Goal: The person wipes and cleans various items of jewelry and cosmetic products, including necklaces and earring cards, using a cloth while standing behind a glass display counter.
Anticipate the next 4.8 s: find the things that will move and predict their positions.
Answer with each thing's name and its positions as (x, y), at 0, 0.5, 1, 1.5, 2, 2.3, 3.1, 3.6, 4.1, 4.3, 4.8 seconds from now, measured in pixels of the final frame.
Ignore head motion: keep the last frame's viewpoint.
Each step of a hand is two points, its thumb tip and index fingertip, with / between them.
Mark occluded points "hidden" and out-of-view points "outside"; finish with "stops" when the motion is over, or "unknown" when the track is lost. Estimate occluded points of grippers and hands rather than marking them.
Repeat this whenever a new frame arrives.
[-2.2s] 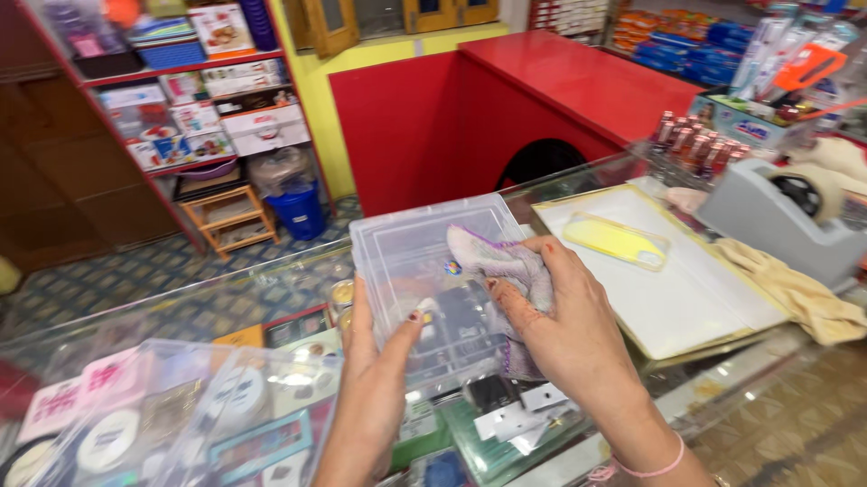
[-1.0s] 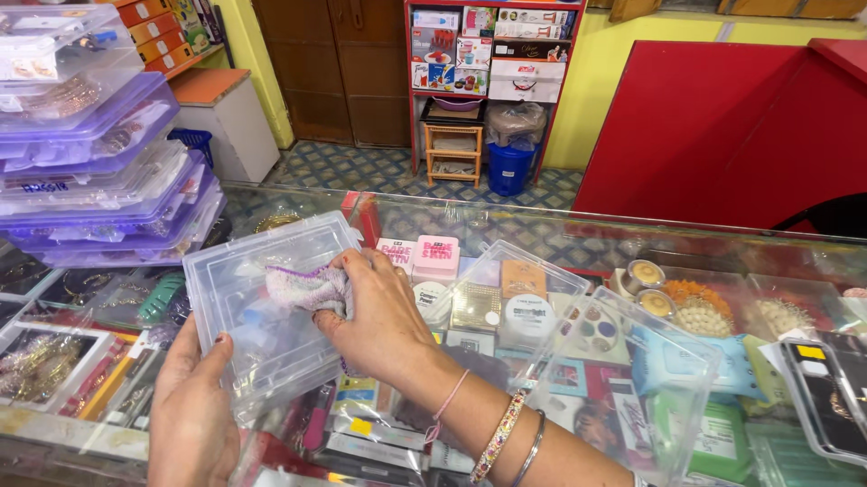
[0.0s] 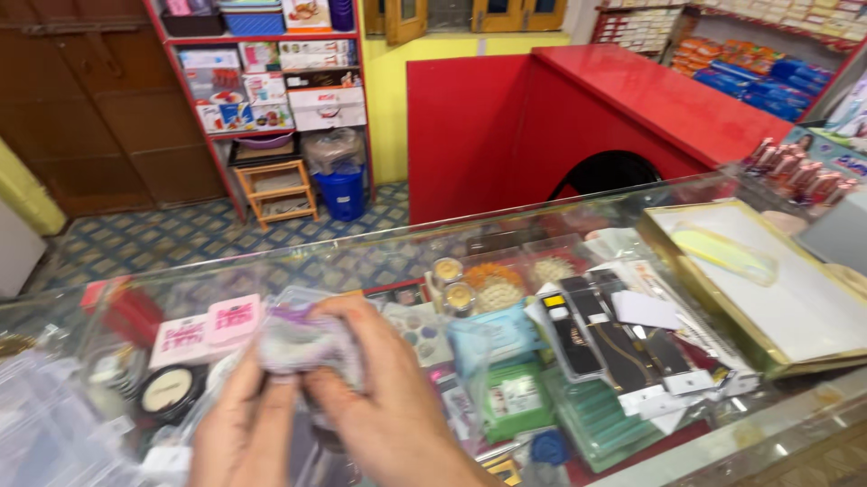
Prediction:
pale purple cleaning cloth: (309, 345) (642, 314) (614, 365) (612, 371) (657, 330) (686, 306) (654, 285) (627, 300) (626, 316) (652, 295) (598, 294)
maroon packet with thin gold chain: (684, 345) (684, 345) (684, 345) (684, 345) (634, 302) (648, 283) (566, 313) (573, 357) (560, 298) (568, 311) (571, 281)
white lined paper slip: (645, 310) (645, 310) (645, 310) (592, 329) (594, 330) (598, 330) hidden hidden hidden hidden hidden
left hand: (287, 371)/(288, 323) (615, 352)/(600, 294) (593, 393)/(589, 336) (569, 413)/(559, 334) (589, 408)/(580, 342) (597, 398)/(576, 336) (586, 365)/(545, 311) (573, 372)/(571, 328) (561, 284)/(531, 254) (548, 280)/(528, 251) (547, 277)/(550, 231)
right hand: (308, 373)/(309, 317) (640, 330)/(644, 291) (625, 389)/(622, 336) (626, 383)/(614, 352) (672, 352)/(671, 313) (704, 324)/(693, 287) (668, 279)/(664, 246) (636, 294)/(616, 281) (616, 293)/(611, 284) (647, 277)/(652, 241) (625, 322)/(597, 274)

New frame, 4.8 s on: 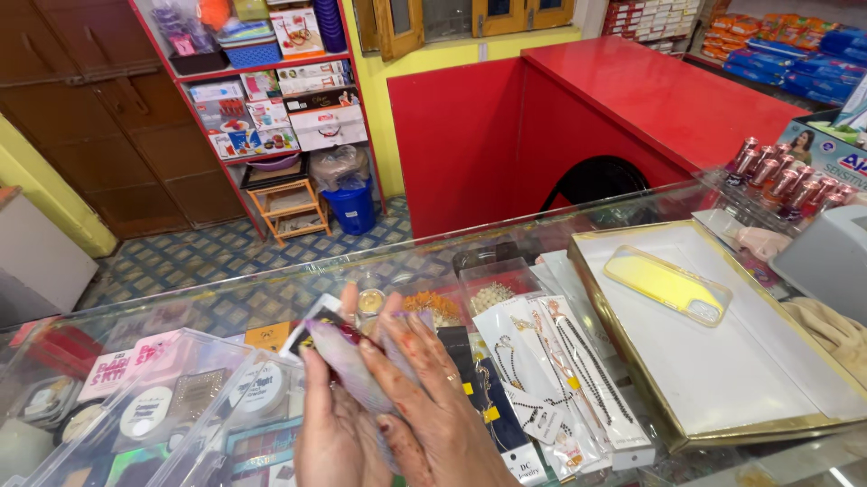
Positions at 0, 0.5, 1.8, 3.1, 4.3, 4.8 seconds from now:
pale purple cleaning cloth: (355, 372) (423, 400) (457, 406) (441, 448) (421, 440) (367, 408)
maroon packet with thin gold chain: (339, 354) (345, 372) (341, 367) (394, 379) (239, 414) (232, 425)
left hand: (300, 352)/(348, 290) (297, 335)/(326, 288) (329, 345)/(347, 303) (373, 355)/(414, 328) (184, 414)/(212, 352) (223, 426)/(253, 391)
right hand: (378, 408)/(366, 345) (416, 413)/(414, 381) (430, 397)/(427, 364) (427, 463)/(413, 457) (389, 435)/(397, 434) (348, 387)/(341, 385)

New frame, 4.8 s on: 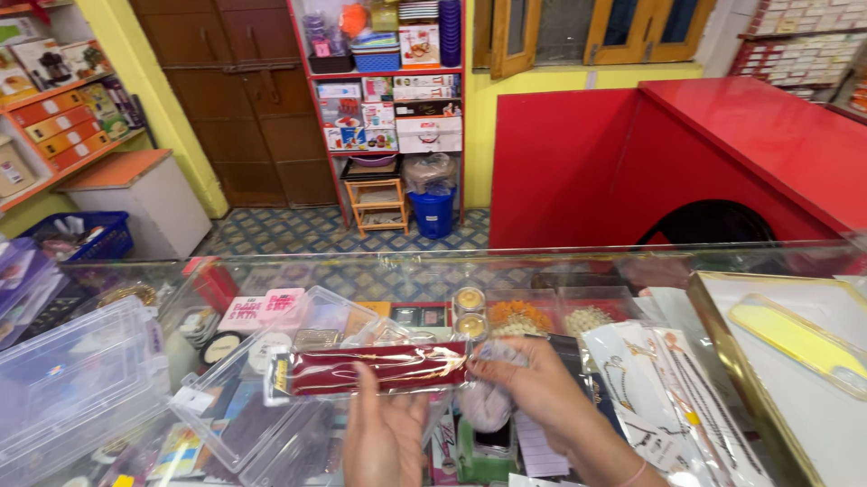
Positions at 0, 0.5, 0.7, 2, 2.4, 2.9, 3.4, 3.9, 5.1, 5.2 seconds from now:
pale purple cleaning cloth: (488, 386) (451, 361) (431, 362) (421, 384) (427, 381) (436, 376) (603, 391) (601, 401) (645, 390) (642, 392)
maroon packet with thin gold chain: (373, 369) (350, 400) (343, 401) (329, 396) (334, 394) (344, 397) (511, 372) stops
maroon packet with looped gold necklace: hidden hidden hidden hidden hidden hidden hidden (581, 370) (572, 372) (558, 375)
open clear hinged plastic case: (298, 392) (298, 392) (298, 392) (320, 374) (594, 325) stops
left hand: (362, 369)/(379, 347) (380, 452)/(373, 412) (381, 461)/(356, 406) (382, 456)/(348, 407) (368, 458)/(343, 405) (390, 441)/(373, 377) (535, 424)/(534, 370) (547, 407)/(553, 349) (529, 405)/(537, 365) (510, 389)/(522, 356)
right hand: (473, 362)/(464, 359) (437, 351)/(437, 344) (417, 356)/(419, 343) (419, 432)/(405, 385) (413, 431)/(402, 381) (427, 415)/(414, 370) (587, 400)/(602, 370) (587, 417)/(603, 387) (647, 357)/(647, 343) (647, 349)/(652, 333)

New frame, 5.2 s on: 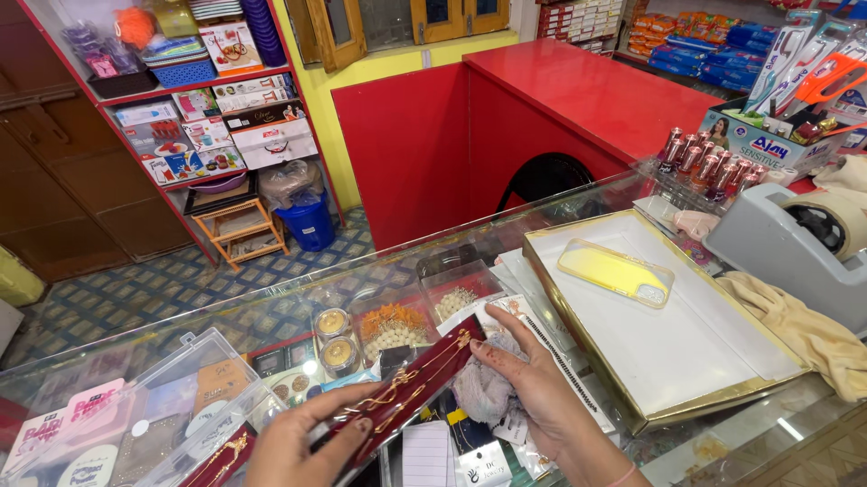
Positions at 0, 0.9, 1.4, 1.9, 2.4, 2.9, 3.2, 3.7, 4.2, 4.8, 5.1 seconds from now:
pale purple cleaning cloth: (485, 381) (464, 430) (455, 343) (391, 390) (447, 407) (417, 442) (426, 456) (444, 450) (430, 454) (439, 400) (373, 428)
maroon packet with looped gold necklace: (406, 392) (327, 365) (394, 398) (334, 356) (310, 375) (339, 382) (306, 380) (321, 386) (319, 393) (313, 392) (360, 358)
left hand: (363, 425)/(373, 382) (298, 361)/(333, 321) (363, 369)/(406, 348) (298, 366)/(361, 316) (252, 351)/(315, 296) (307, 351)/(358, 324) (267, 353)/(315, 314) (283, 359)/(330, 320) (283, 372)/(315, 327) (301, 380)/(318, 354) (320, 387)/(385, 366)
right hand: (479, 339)/(485, 319) (462, 388)/(459, 395) (448, 353)/(465, 317) (390, 448)/(380, 419) (444, 410)/(447, 388) outside/(386, 436) (419, 479)/(407, 440) (435, 431)/(420, 410) (406, 462)/(400, 425) (459, 387)/(437, 370) (357, 469)/(371, 418)

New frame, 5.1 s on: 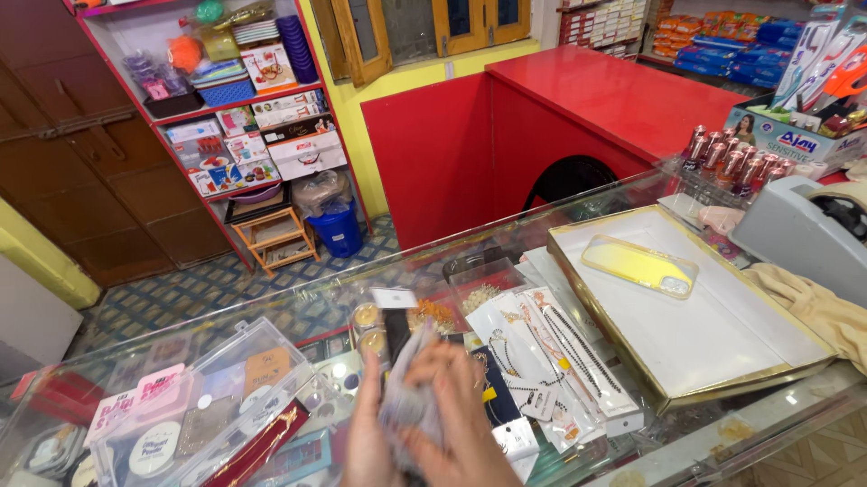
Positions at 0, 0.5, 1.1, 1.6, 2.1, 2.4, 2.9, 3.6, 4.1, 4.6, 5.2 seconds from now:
pale purple cleaning cloth: (413, 392) (415, 361) (421, 450) (412, 426) (380, 431) (365, 409) hidden hidden (396, 390) hidden hidden
maroon packet with looped gold necklace: (397, 338) (387, 336) (304, 365) (272, 394) (246, 464) (252, 470) outside outside outside (306, 447) (306, 447)
maroon packet with gold pendant necklace: hidden hidden hidden hidden hidden hidden (439, 369) (439, 369) (439, 369) (439, 369) (434, 347)
left hand: (362, 362)/(419, 347) (376, 358)/(433, 335) (276, 350)/(311, 330) (253, 389)/(243, 373) outside outside outside outside outside/(317, 424) (454, 401)/(421, 356) (438, 363)/(420, 358)
right hand: (400, 428)/(412, 383) (404, 384)/(420, 355) (416, 470)/(419, 438) (376, 405)/(372, 397) (354, 408)/(361, 412) (344, 403)/(350, 392) (326, 422)/(327, 407) (340, 438)/(320, 440) (384, 379)/(385, 372) (472, 438)/(475, 385) (490, 429)/(493, 382)

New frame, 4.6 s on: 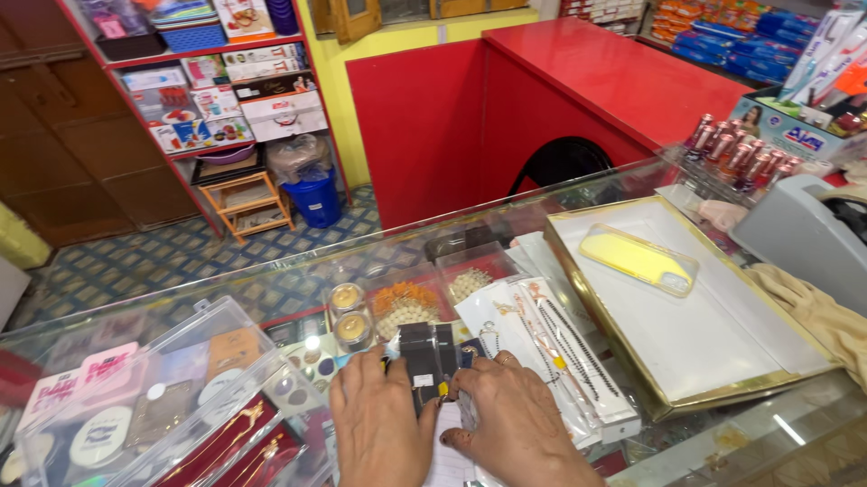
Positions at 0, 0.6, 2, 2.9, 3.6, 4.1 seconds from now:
pale purple cleaning cloth: hidden hidden (422, 332) (506, 316) (332, 382) (408, 374)
maroon packet with gold pendant necklace: (417, 358) (413, 340) (422, 420) (403, 389) (411, 389) (325, 405)
left hand: (433, 401)/(400, 351) (418, 359)/(398, 353) (387, 365)/(423, 351) (287, 381)/(385, 358) (285, 369)/(347, 326) (198, 366)/(297, 298)
right hand: (451, 443)/(457, 385) (472, 434)/(476, 381) (428, 351)/(423, 321) (486, 288)/(486, 281) (329, 427)/(338, 377) (385, 414)/(405, 361)

